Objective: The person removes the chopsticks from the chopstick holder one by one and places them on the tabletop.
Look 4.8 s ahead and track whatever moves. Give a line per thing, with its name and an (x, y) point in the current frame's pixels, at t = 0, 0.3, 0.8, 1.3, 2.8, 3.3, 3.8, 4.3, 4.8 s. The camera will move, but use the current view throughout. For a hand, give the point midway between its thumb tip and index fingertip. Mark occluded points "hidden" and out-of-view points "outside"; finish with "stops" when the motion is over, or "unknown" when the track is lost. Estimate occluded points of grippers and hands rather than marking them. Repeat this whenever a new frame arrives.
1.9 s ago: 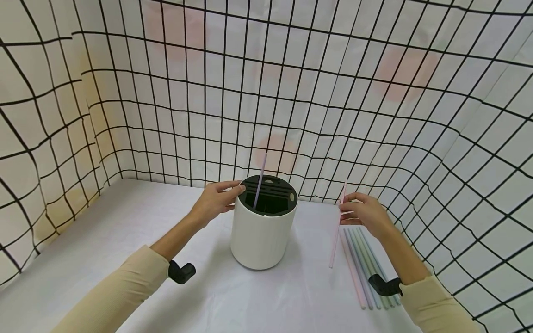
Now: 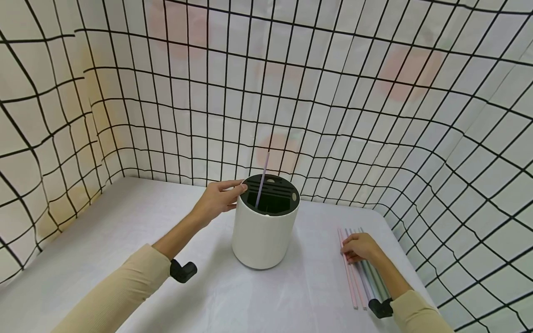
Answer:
purple chopstick: (262, 181) (262, 181) (262, 181) (262, 181) (262, 181) (263, 180) (265, 177) (274, 173) (292, 172)
right hand: (345, 248) (345, 248) (345, 248) (340, 235) (267, 188) (263, 190) (264, 189) (273, 180) (298, 166)

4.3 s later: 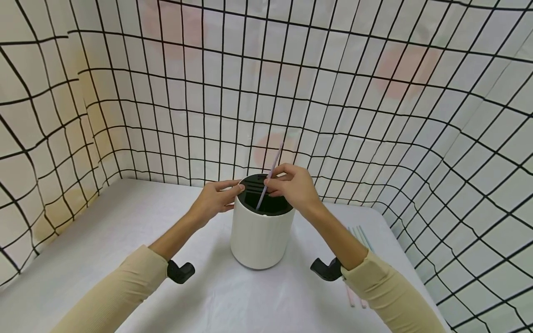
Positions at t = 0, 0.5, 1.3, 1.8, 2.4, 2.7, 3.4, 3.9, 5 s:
purple chopstick: (271, 173) (289, 172) (336, 163) (346, 189) (341, 226) (338, 244) (338, 259) (337, 263) (336, 265)
right hand: (270, 180) (295, 165) (345, 155) (355, 176) (344, 206) (340, 219) (336, 240) (335, 244) (336, 246)

